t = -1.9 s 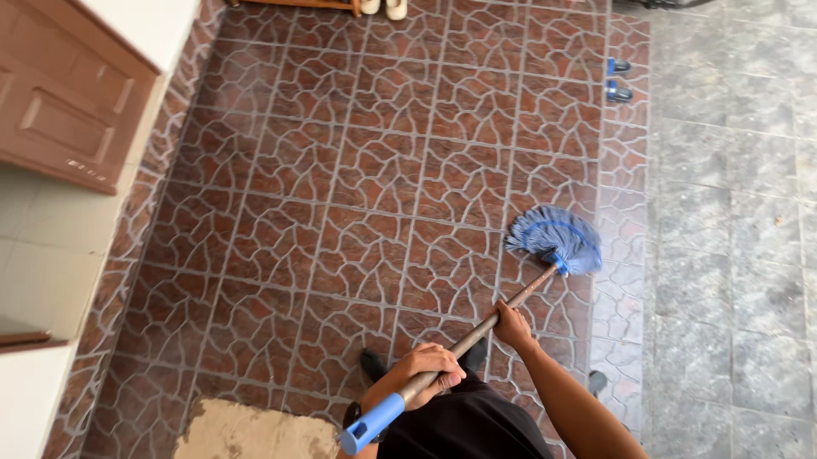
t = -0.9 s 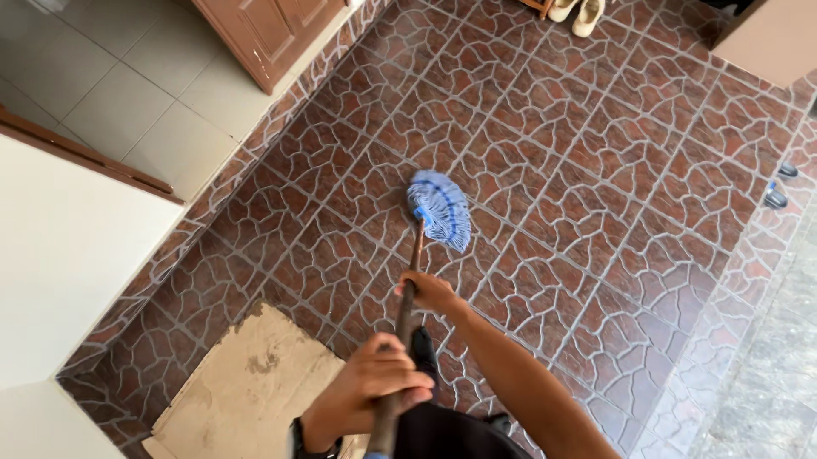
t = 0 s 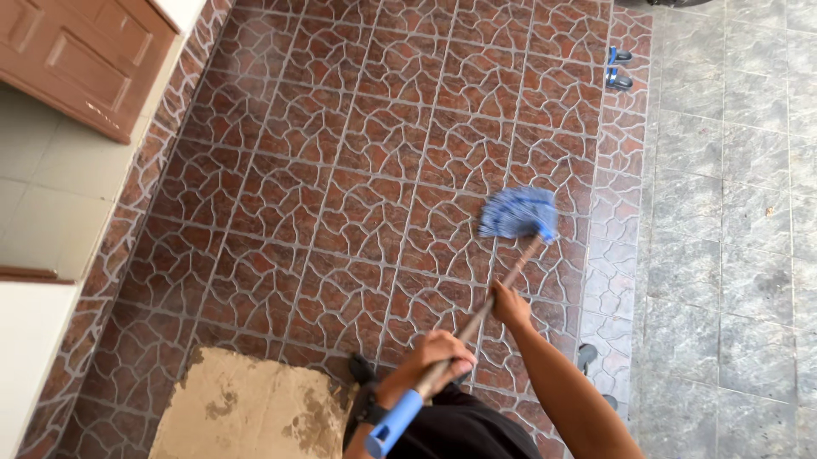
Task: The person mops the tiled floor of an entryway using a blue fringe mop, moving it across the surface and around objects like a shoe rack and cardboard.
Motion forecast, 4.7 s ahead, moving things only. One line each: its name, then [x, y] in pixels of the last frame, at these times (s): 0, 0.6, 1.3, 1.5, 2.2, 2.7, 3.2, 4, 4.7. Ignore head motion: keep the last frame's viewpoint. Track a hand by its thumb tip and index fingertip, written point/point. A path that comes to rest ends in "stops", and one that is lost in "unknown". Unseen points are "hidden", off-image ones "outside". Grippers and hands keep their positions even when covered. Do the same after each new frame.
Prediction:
blue fringe mop with long handle: [508, 280] [394, 317] [254, 307] [298, 309] [502, 346] [413, 381] [254, 379] [407, 428] outside
left hand: [470, 368]/[472, 363] [336, 412]/[342, 409] [200, 421]/[202, 409] [257, 432]/[259, 423] outside outside outside outside outside
right hand: [489, 298]/[490, 287] [390, 330]/[392, 319] [257, 330]/[270, 324] [297, 330]/[305, 324] [478, 351]/[484, 343] [406, 378]/[411, 374] [263, 381]/[274, 373] [402, 420]/[397, 411] [405, 438]/[411, 437]

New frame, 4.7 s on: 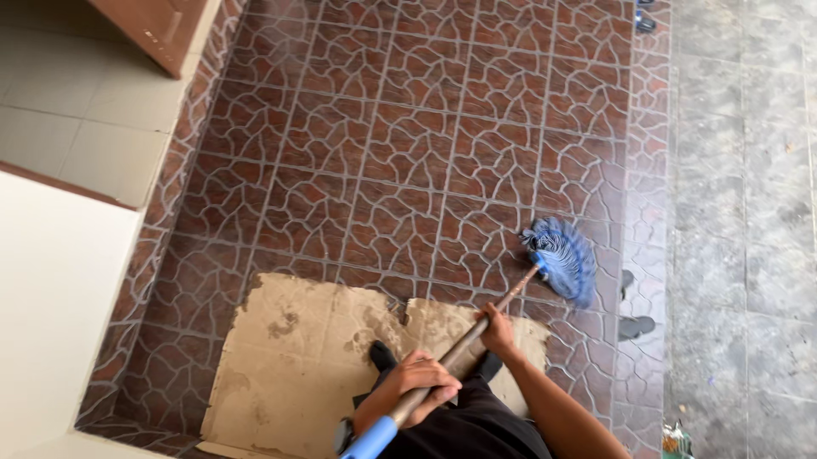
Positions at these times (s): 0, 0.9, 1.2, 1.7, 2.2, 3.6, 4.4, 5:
blue fringe mop with long handle: [498, 307] [314, 335] [397, 323] [520, 289] [490, 259] [463, 120] [554, 206] [536, 50]
left hand: [453, 389]/[454, 388] outside/[243, 456] [342, 434]/[348, 432] [465, 356]/[474, 350] [416, 269]/[427, 266] [374, 46]/[391, 39] [509, 132]/[517, 136] outside
right hand: [474, 311]/[479, 310] [299, 354]/[312, 347] [382, 338]/[383, 332] [491, 298]/[493, 294] [467, 268]/[474, 272] [435, 158]/[440, 155] [528, 223]/[534, 232] [501, 78]/[504, 89]

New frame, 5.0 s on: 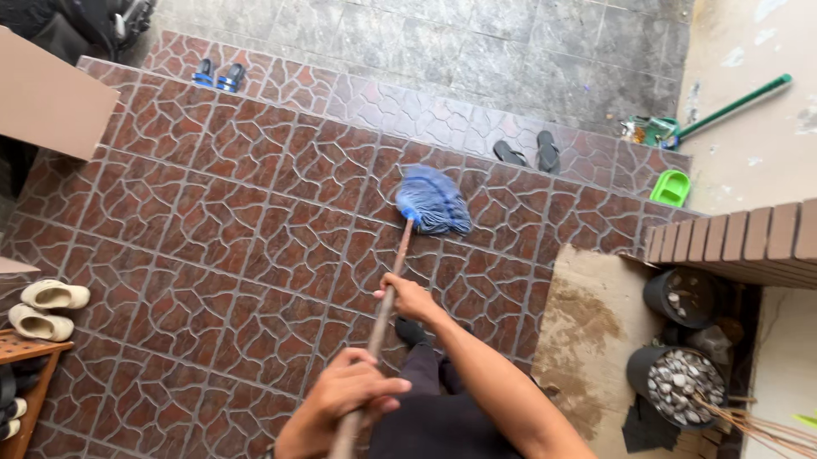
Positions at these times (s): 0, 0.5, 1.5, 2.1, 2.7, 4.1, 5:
blue fringe mop with long handle: [396, 274] [474, 270] [387, 251] [319, 267] [508, 242] [303, 246] [461, 277]
left hand: [400, 398]/[404, 386] [452, 387]/[458, 380] [352, 339]/[358, 333] [282, 375]/[283, 353] [473, 300]/[473, 291] [276, 344]/[274, 335] [418, 345]/[419, 339]
right hand: [378, 294]/[387, 289] [452, 287]/[460, 283] [376, 268]/[382, 264] [308, 290]/[321, 286] [480, 259]/[488, 255] [306, 272]/[313, 263] [439, 283]/[448, 284]

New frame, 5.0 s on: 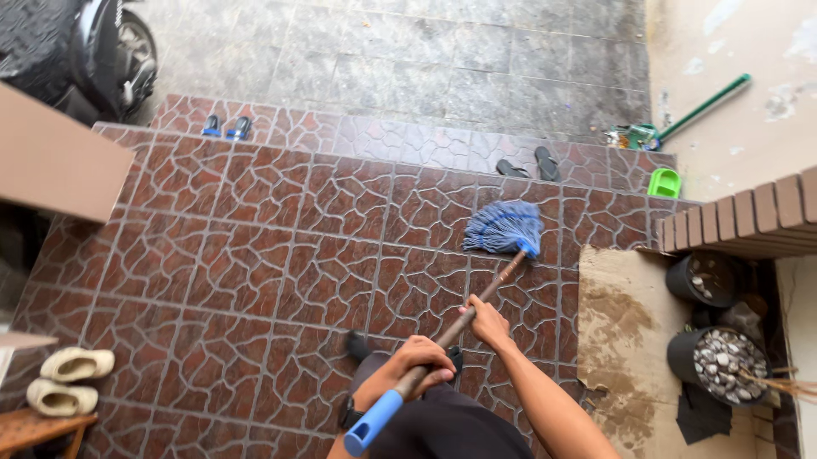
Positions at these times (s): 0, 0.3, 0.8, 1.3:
blue fringe mop with long handle: [483, 300] [477, 304] [331, 293] [238, 296]
left hand: [450, 377]/[451, 371] [425, 388]/[425, 382] [256, 382]/[257, 379] [192, 389]/[186, 384]
right hand: [460, 308]/[469, 308] [456, 316]/[464, 316] [336, 305]/[345, 305] [248, 326]/[265, 318]

